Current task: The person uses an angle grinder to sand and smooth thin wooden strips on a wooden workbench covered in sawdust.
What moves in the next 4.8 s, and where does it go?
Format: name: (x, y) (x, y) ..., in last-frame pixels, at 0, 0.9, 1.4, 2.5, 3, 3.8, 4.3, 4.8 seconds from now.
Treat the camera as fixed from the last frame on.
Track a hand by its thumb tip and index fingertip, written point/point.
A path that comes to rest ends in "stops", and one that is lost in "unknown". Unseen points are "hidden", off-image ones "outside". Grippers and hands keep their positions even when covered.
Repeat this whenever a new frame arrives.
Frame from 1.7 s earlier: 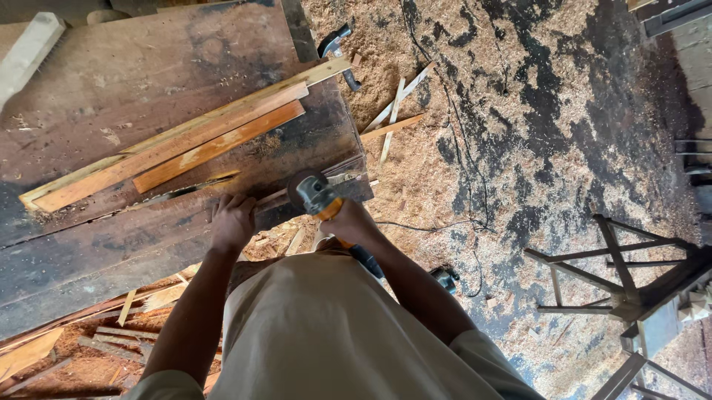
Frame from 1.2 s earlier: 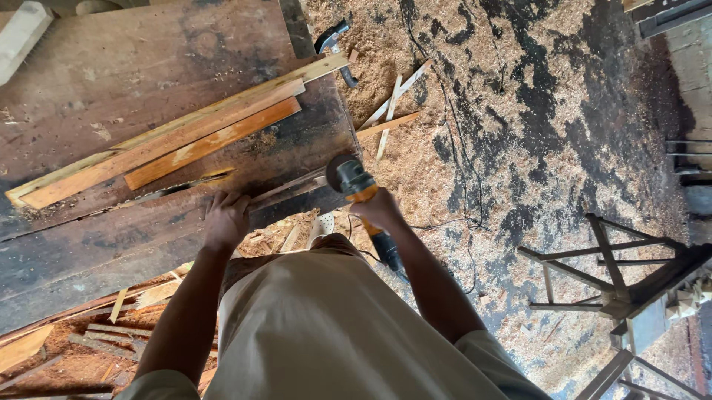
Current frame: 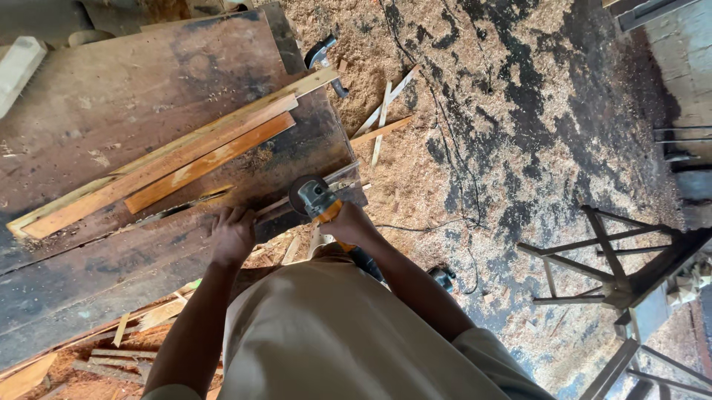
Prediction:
orange and black angle grinder: (330, 213) (377, 198) (412, 199) (318, 213) (331, 201) (390, 189) (321, 216) (363, 194)
short brown wooden strip: (284, 204) (296, 195) (292, 178) (275, 193) (282, 190) (286, 187) (273, 200) (286, 191)
left hand: (252, 219)/(253, 214) (252, 218)/(254, 213) (256, 211)/(251, 191) (244, 218)/(244, 213) (246, 221)/(245, 217) (239, 216)/(238, 217) (244, 217)/(244, 216) (246, 217)/(245, 214)
right hand: (322, 230)/(330, 218) (366, 210)/(375, 200) (399, 205)/(405, 204) (314, 230)/(323, 218) (325, 219)/(332, 208) (377, 200)/(385, 192) (315, 234)/(321, 219) (352, 210)/(360, 198)

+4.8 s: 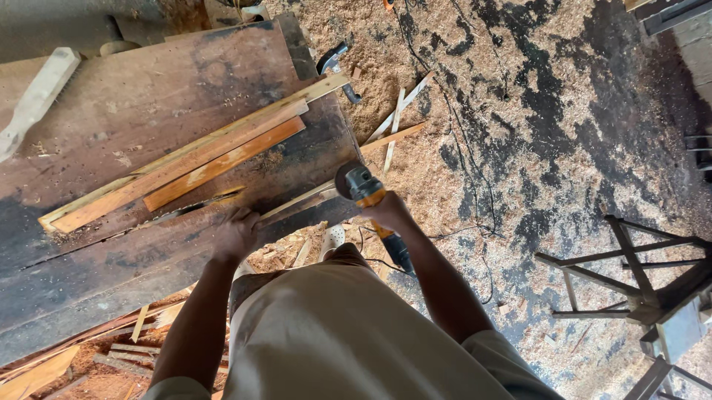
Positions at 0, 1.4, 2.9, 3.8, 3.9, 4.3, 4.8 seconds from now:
orange and black angle grinder: (373, 202) (430, 236) (403, 223) (326, 225) (328, 223) (364, 206) (413, 191)
short brown wooden strip: (299, 200) (384, 106) stops
orange wooden strip: (225, 163) (232, 164) (309, 195) (288, 210) (289, 209) (296, 203) (303, 196)
left hand: (258, 224)/(257, 221) (214, 183)/(205, 165) (265, 233)/(259, 213) (249, 226)/(250, 218) (250, 227)/(250, 219) (250, 225)/(250, 220) (253, 221)/(254, 218)
right hand: (361, 218)/(370, 206) (419, 236)/(420, 234) (389, 230)/(391, 221) (322, 242)/(329, 232) (323, 241)/(331, 230) (353, 223)/(362, 212) (397, 200)/(406, 192)

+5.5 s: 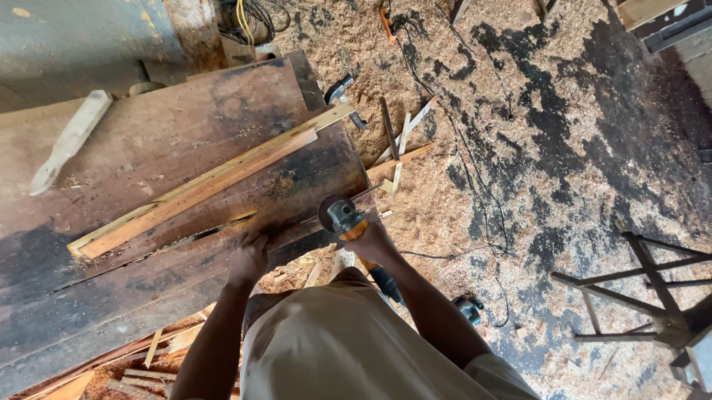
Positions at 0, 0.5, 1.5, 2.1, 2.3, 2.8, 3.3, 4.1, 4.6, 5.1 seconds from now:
orange and black angle grinder: (355, 233) (409, 214) (327, 241) (377, 228) (414, 218) (410, 239) (352, 244) (347, 238) (387, 217) (366, 231)
orange wooden strip: (308, 221) (314, 221) (288, 233) (308, 222) (312, 221) (314, 216) (303, 221) (301, 222) (304, 220) (300, 226)
right hand: (346, 250)/(354, 238) (396, 220)/(403, 214) (321, 255)/(330, 245) (367, 241)/(376, 229) (400, 222)/(409, 216) (397, 245)/(403, 239) (342, 260)/(347, 248) (339, 255)/(344, 240) (377, 228)/(386, 220) (354, 243)/(361, 233)

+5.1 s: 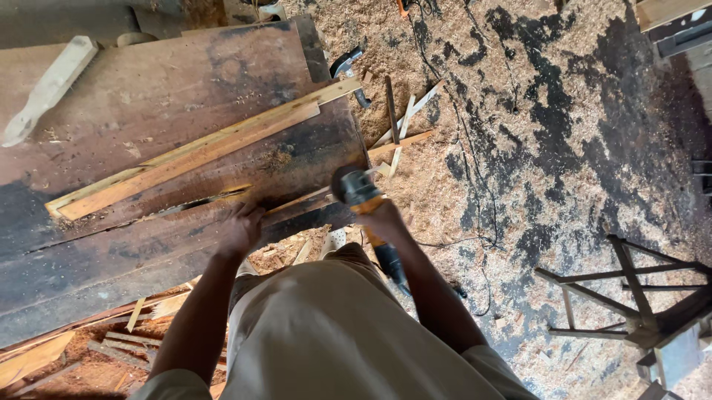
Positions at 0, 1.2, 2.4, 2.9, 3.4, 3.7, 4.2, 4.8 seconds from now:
orange and black angle grinder: (368, 211) (437, 213) (422, 220) (378, 220) (337, 221) (335, 219) (400, 195) (340, 218)
orange wooden strip: (300, 200) (313, 192) (278, 215) (281, 203) (284, 208) stops
left hand: (258, 219)/(262, 212) (289, 213)/(286, 192) (265, 232)/(257, 210) (256, 220)/(255, 208) (265, 219)/(263, 212) (264, 219)/(264, 213) (262, 219)/(264, 218) (267, 218)/(265, 212)
right hand: (356, 223)/(363, 213) (424, 212)/(429, 209) (408, 222)/(412, 214) (365, 230)/(369, 220) (332, 238)/(338, 226) (331, 235)/(337, 224) (386, 201)/(396, 194) (329, 237)/(334, 225)

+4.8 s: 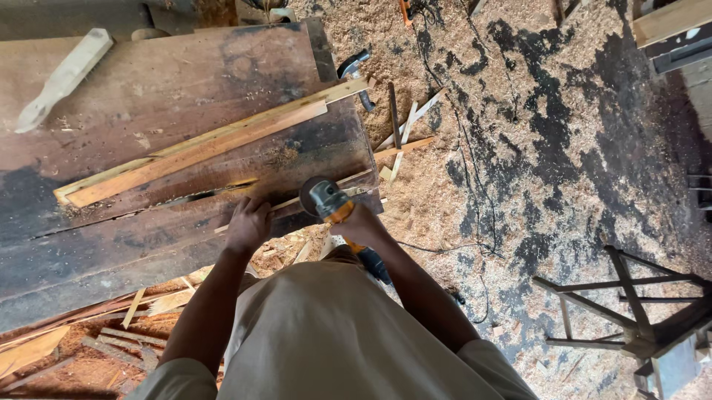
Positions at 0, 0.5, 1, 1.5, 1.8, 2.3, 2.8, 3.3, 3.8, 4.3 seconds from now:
orange and black angle grinder: (343, 214) (370, 205) (426, 210) (388, 212) (353, 213) (341, 215) (411, 199) (366, 211) (327, 221) (406, 193)
left hand: (271, 212)/(269, 206) (269, 213)/(270, 205) (270, 209)/(271, 199) (269, 217)/(272, 204) (264, 215)/(264, 203) (265, 214)/(263, 208) (263, 215)/(263, 211) (256, 215)/(254, 207) (236, 222)/(237, 215) (236, 225)/(236, 217)
right hand: (332, 232)/(337, 220) (359, 222)/(367, 211) (412, 214)/(419, 210) (375, 221)/(378, 213) (340, 230)/(345, 216) (335, 231)/(343, 220) (398, 198)/(406, 197) (353, 226)/(361, 214) (324, 238)/(332, 227) (392, 197)/(399, 193)

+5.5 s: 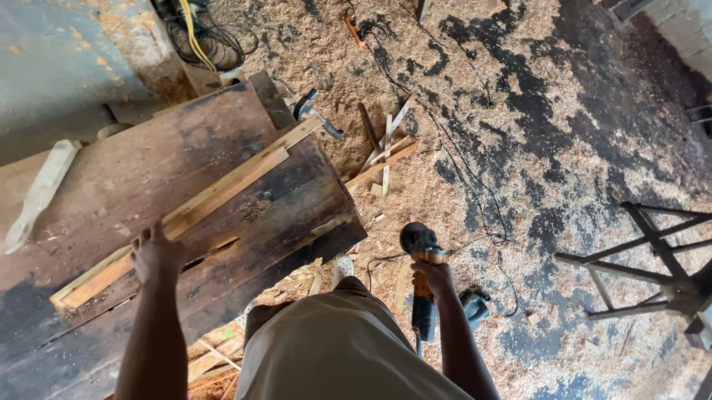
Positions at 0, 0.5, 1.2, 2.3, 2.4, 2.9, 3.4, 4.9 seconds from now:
orange and black angle grinder: (426, 267) (403, 250) (378, 253) (316, 259) (311, 261) (349, 237) (439, 212) (389, 222)
long light-orange wooden strip: (181, 226) (180, 228) (263, 255) (279, 251) (276, 251) (283, 250) stops
left hand: (178, 239)/(159, 216) (157, 247)/(153, 237) (254, 272)/(245, 256) (241, 273)/(239, 267) (240, 273)/(239, 268) (240, 274)/(239, 270) (242, 274)/(241, 271) (232, 279)/(230, 274)
right hand: (413, 267)/(416, 264) (388, 255)/(394, 249) (366, 262)/(369, 253) (312, 276)/(317, 262) (309, 279)/(318, 266) (340, 255)/(348, 243) (425, 206)/(434, 200) (378, 233)/(386, 223)

